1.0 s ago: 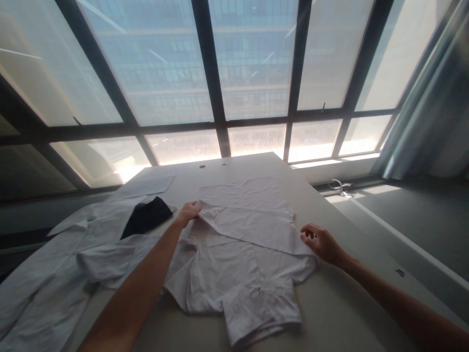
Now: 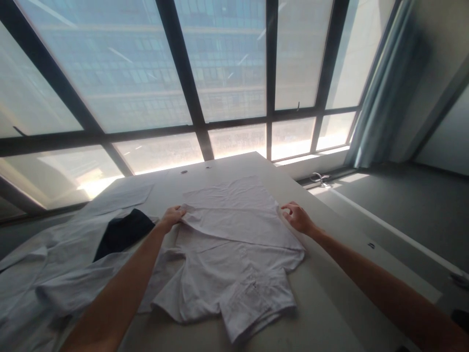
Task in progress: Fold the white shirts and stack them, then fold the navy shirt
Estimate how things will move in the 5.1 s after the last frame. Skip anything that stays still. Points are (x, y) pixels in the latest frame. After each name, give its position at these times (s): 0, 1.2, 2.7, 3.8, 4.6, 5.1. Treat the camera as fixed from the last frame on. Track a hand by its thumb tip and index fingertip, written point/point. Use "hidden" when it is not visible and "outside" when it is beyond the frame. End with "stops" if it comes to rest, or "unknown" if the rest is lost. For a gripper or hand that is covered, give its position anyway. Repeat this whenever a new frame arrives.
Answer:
right hand: (284, 214)/(280, 211) (279, 207)/(279, 209) (271, 238)/(262, 224) (253, 222)/(253, 211) (252, 221)/(252, 211) unknown

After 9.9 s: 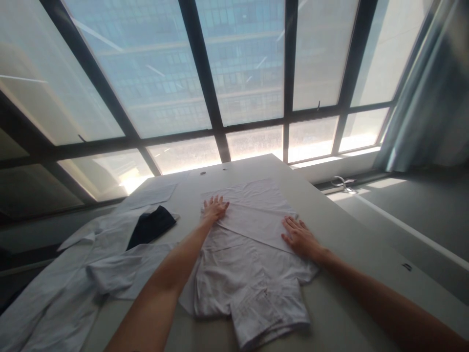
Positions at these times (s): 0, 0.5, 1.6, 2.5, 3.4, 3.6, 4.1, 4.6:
left hand: (229, 203)/(224, 197) (274, 227)/(272, 214) unknown
right hand: (284, 234)/(282, 221) (284, 233)/(283, 220) (287, 226)/(289, 215) (278, 235)/(274, 222) (282, 231)/(285, 234) (279, 235)/(276, 231) (275, 241)/(280, 226) (279, 236)/(281, 223)

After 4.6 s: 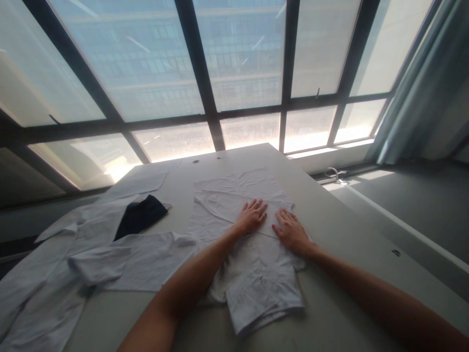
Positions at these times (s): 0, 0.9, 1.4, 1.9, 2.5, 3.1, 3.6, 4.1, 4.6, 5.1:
right hand: (274, 225)/(276, 212) (266, 227)/(270, 212) (271, 226)/(273, 212) (272, 226)/(273, 212) (273, 225)/(274, 212) (276, 222)/(278, 209) (269, 233)/(262, 218) (277, 224)/(273, 212) (272, 225)/(264, 214) (262, 256)/(254, 233)

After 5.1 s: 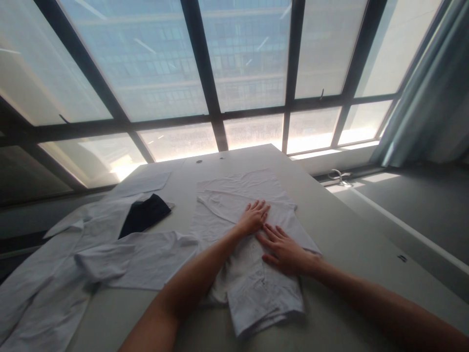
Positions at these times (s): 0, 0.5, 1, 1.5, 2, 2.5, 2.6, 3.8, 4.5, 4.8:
left hand: (266, 215)/(270, 206) (267, 215)/(270, 206) (264, 281)/(276, 256) outside/(259, 302) outside/(254, 333) (240, 313)/(252, 305) (241, 309)/(251, 301) (231, 263)/(224, 273) (256, 288)/(257, 255) (239, 293)/(242, 259)
right hand: (264, 257)/(256, 234) (264, 282)/(247, 262) (296, 327)/(266, 287) (309, 338)/(277, 296) (307, 333)/(278, 295) (312, 336)/(280, 295) (311, 329)/(280, 293) (286, 251)/(279, 240) (266, 280)/(261, 250) (274, 274)/(268, 246)

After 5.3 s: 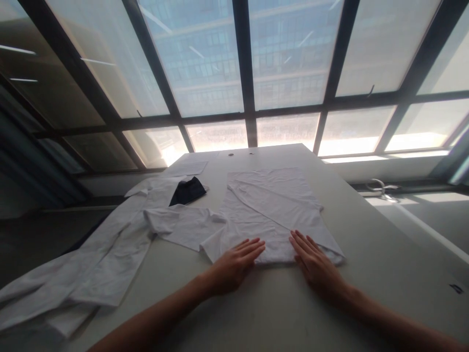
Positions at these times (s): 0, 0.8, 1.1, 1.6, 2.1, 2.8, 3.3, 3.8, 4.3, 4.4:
left hand: (254, 264)/(268, 247) (265, 286)/(274, 257) (265, 285)/(273, 258) unknown
right hand: (297, 256)/(286, 237) (290, 260)/(289, 244) (292, 257)/(289, 238) (286, 271)/(278, 247) (282, 266)/(275, 243) (266, 271)/(258, 244) stops

